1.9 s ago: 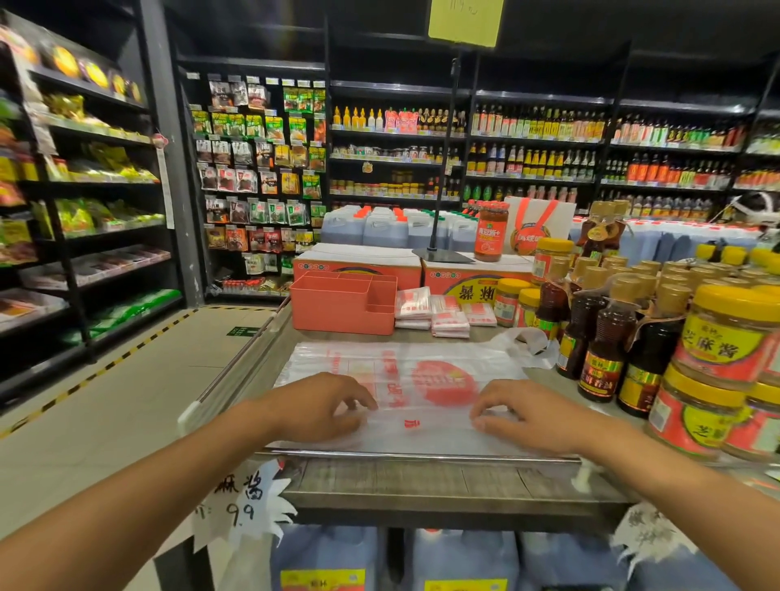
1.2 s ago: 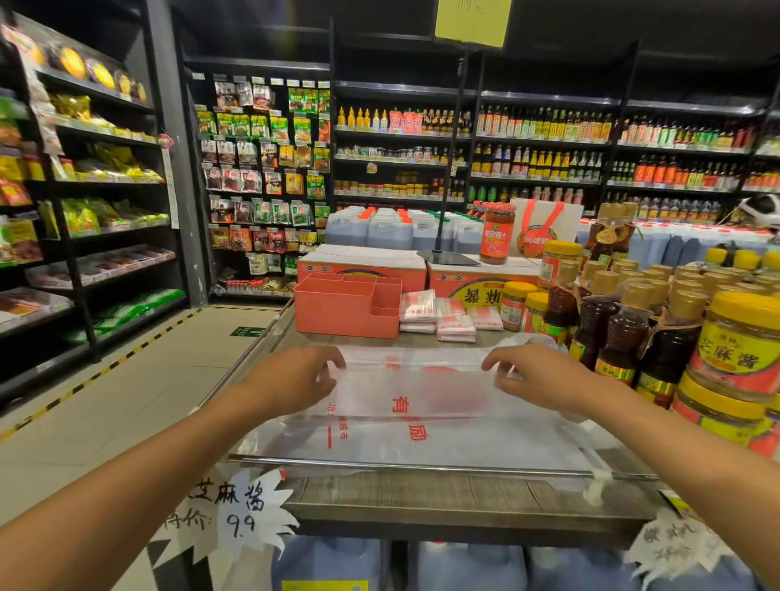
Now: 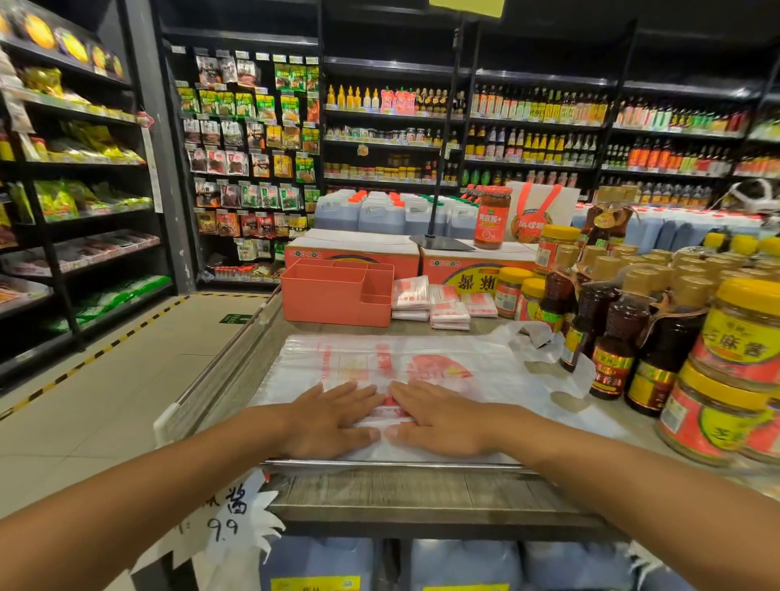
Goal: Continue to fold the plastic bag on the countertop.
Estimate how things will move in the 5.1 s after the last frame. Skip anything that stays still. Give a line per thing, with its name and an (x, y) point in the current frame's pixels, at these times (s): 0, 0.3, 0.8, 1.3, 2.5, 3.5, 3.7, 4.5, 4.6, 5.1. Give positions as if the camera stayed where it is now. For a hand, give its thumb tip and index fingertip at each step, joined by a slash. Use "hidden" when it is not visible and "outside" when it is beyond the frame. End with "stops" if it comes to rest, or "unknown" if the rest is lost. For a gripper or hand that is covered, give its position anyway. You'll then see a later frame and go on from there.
translucent plastic bag with red print: (408, 375) (410, 373) (412, 373) (414, 377) (397, 371) (402, 362) stops
left hand: (381, 432)/(386, 392) (371, 426)/(385, 400) (356, 433)/(376, 406) (340, 436)/(356, 401) (338, 399)/(344, 378) (358, 370)/(363, 363) (354, 354)/(360, 342) (393, 372)/(397, 351) (392, 375)/(394, 352) (384, 373)/(388, 354)
right hand: (388, 431)/(390, 387) (444, 432)/(431, 391) (444, 437)/(437, 395) (504, 435)/(497, 393) (456, 393)/(443, 382) (448, 361)/(437, 364) (447, 356)/(442, 362) (423, 355)/(417, 341) (404, 362)/(401, 345) (413, 374)/(414, 353)

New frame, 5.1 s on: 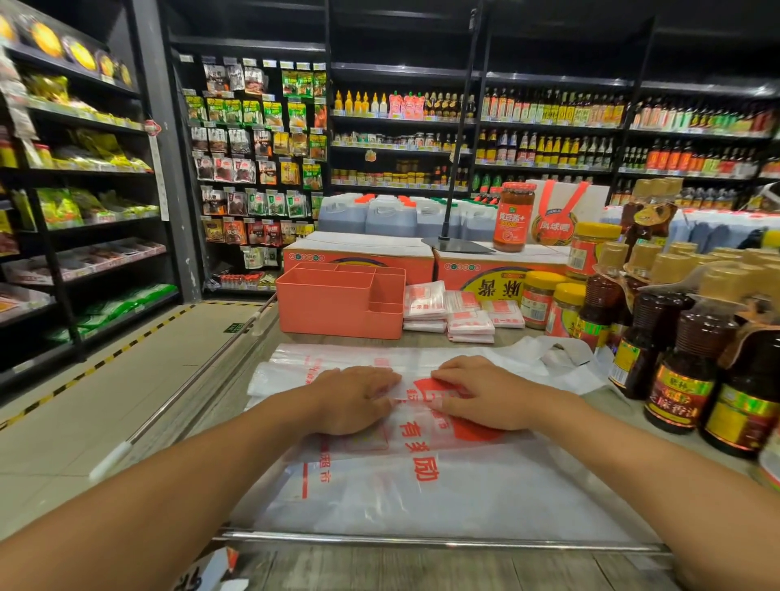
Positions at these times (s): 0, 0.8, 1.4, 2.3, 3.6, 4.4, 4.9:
translucent plastic bag with red print: (414, 383) (413, 372) (419, 376) (408, 374) (450, 171) (446, 364) (449, 414)
left hand: (396, 397)/(400, 372) (366, 361)/(372, 358) (382, 376)/(391, 345) (369, 363)/(377, 358) (451, 237)/(455, 230) (443, 408)/(456, 400) (438, 462)/(452, 455)
right hand: (431, 398)/(431, 371) (459, 377)/(441, 365) (448, 375)/(439, 349) (428, 382)/(422, 382) (470, 61)/(452, 87) (450, 296)/(434, 291) (438, 313)/(437, 316)

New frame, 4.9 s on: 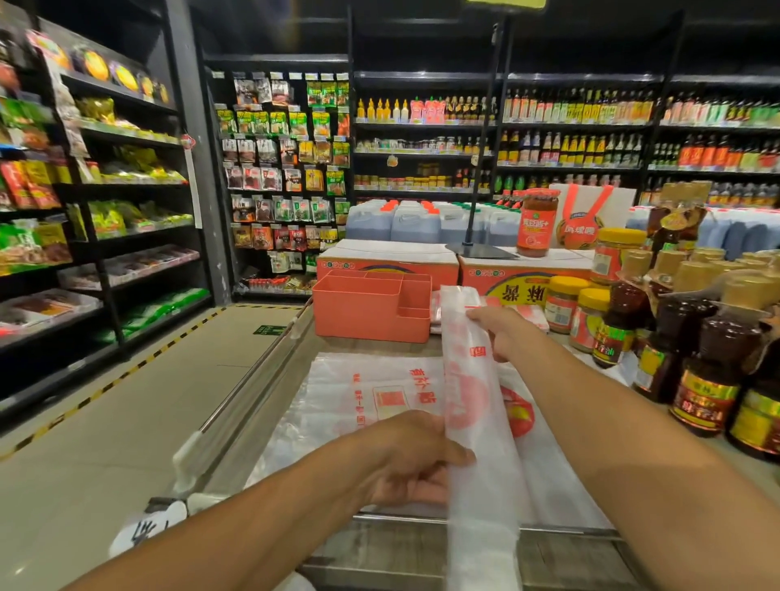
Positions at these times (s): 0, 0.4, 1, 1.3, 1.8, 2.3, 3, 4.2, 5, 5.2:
translucent plastic bag with red print: (477, 414) (471, 418) (467, 433) (472, 426) (473, 437) (478, 427) (462, 394) (467, 395) (462, 393) (461, 397)
left hand: (468, 457)/(480, 451) (463, 451)/(475, 446) (462, 451)/(473, 441) (469, 443)/(474, 440) (455, 439)/(445, 457) (456, 458)/(457, 443) (454, 431)/(449, 407) (480, 473)/(484, 425) stops
right hand: (464, 318)/(463, 322) (470, 311)/(471, 312) (491, 355)/(478, 330) (522, 453)/(486, 409) (502, 453)/(475, 446) (505, 442)/(525, 461) (465, 349)/(474, 366) (463, 371)/(470, 386) (454, 378)/(448, 344) (454, 377)/(455, 360)

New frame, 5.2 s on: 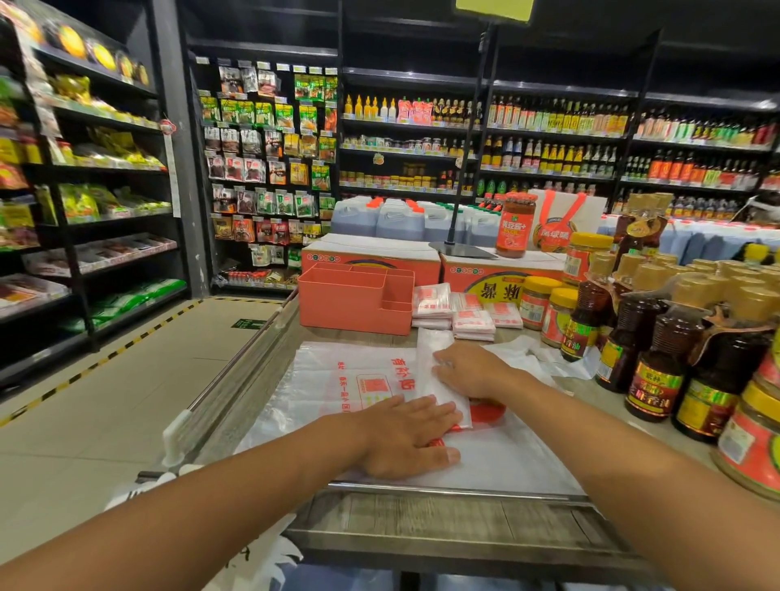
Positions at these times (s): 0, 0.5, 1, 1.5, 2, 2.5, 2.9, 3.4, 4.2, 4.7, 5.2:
translucent plastic bag with red print: (439, 384) (438, 378) (440, 378) (441, 383) (443, 386) (442, 382) (445, 373) stops
left hand: (457, 451)/(461, 410) (458, 452)/(462, 409) (450, 432)/(448, 397) (431, 402)/(433, 376) (432, 402)/(436, 376) (440, 420)/(442, 392) (438, 370)/(442, 380) (421, 385)/(427, 355) (427, 382)/(417, 348) (441, 391)/(445, 355) (444, 397)/(444, 367)
right hand: (433, 366)/(435, 351) (459, 400)/(454, 370) (458, 422)/(453, 380) (457, 421)/(450, 381) (461, 373)/(444, 367) (496, 385)/(451, 374) (471, 406)/(445, 372) (461, 376)/(453, 382) (459, 370)/(462, 365) (456, 371)/(460, 360) (455, 372)/(444, 352)

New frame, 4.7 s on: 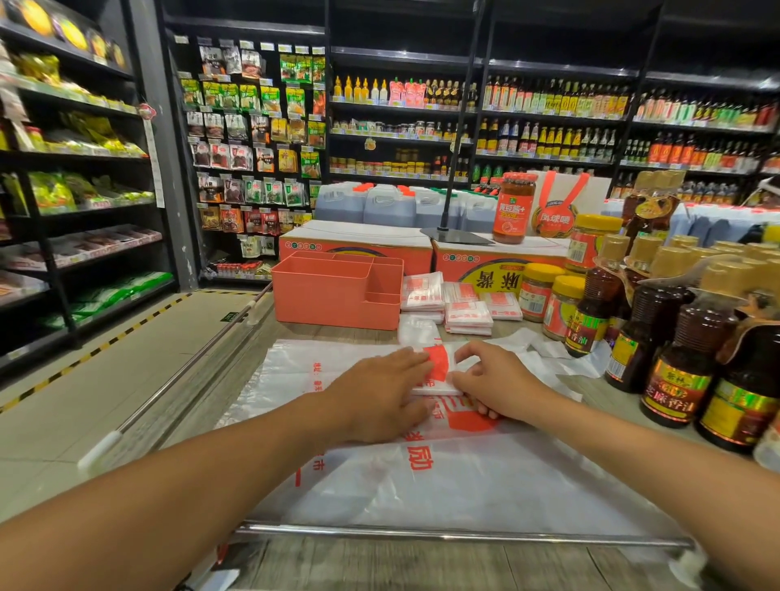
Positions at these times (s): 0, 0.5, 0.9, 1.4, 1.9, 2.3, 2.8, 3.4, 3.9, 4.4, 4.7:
translucent plastic bag with red print: (433, 366) (431, 369) (428, 372) (429, 371) (431, 365) (428, 369) (425, 383) (426, 383) (426, 369) (421, 370) (424, 378)
left hand: (431, 397)/(436, 353) (434, 403)/(435, 367) (421, 389)/(419, 358) (405, 378)/(411, 352) (408, 368)/(411, 366) (411, 377)/(403, 349) (411, 383)/(418, 364) (417, 398)/(418, 358) (404, 372)/(405, 375) (409, 373)/(399, 327) (409, 376)/(417, 359)
right hand: (448, 372)/(452, 359) (447, 373)/(435, 350) (447, 379)/(441, 364) (441, 392)/(434, 361) (448, 364)/(449, 370) (446, 368)/(440, 341) (432, 390)/(431, 367) (436, 399)/(427, 361) (446, 372)/(442, 369) (441, 373)/(428, 350) (438, 375)/(428, 366)

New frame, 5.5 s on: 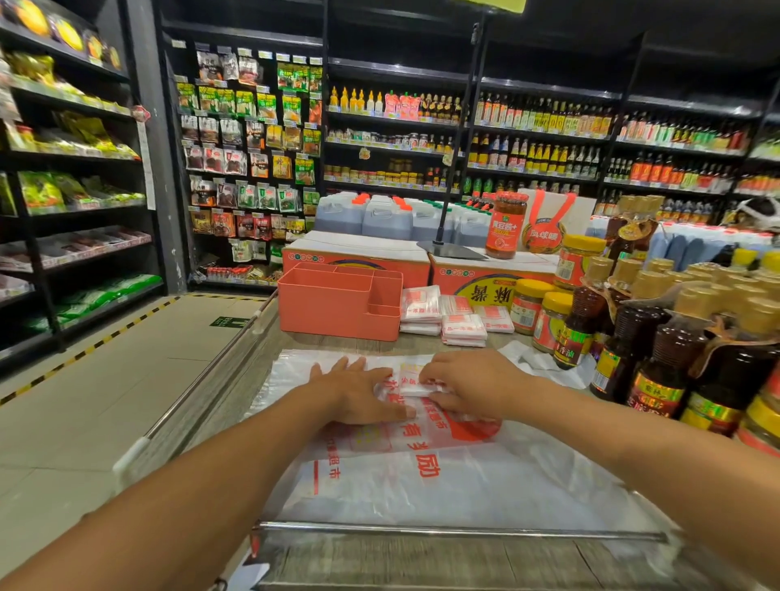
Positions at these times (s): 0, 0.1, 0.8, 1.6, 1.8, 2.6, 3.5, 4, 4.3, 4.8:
translucent plastic bag with red print: (417, 380) (417, 376) (413, 336) (422, 336) (422, 336) (422, 336) (422, 336) hidden hidden hidden
translucent plastic bag with red print: (427, 426) (427, 426) (427, 426) (427, 426) (427, 426) (428, 427) (428, 414) (438, 386) (453, 286) (439, 334)
left hand: (415, 413)/(391, 366) (415, 412)/(390, 367) (413, 414)/(391, 367) (416, 405)/(397, 366) (410, 399)/(399, 370) (371, 514)/(372, 454) (354, 364)/(357, 383) (301, 304)/(311, 314) (295, 139)/(310, 145) (304, 209)/(324, 206)
right hand: (427, 392)/(419, 378) (428, 384)/(420, 372) (428, 345)/(427, 349) (438, 361)/(431, 347) (454, 388)/(444, 367) (522, 510)/(496, 460) (527, 390)/(515, 387) (579, 306)/(554, 307) (616, 171)/(587, 157) (549, 238)/(529, 217)

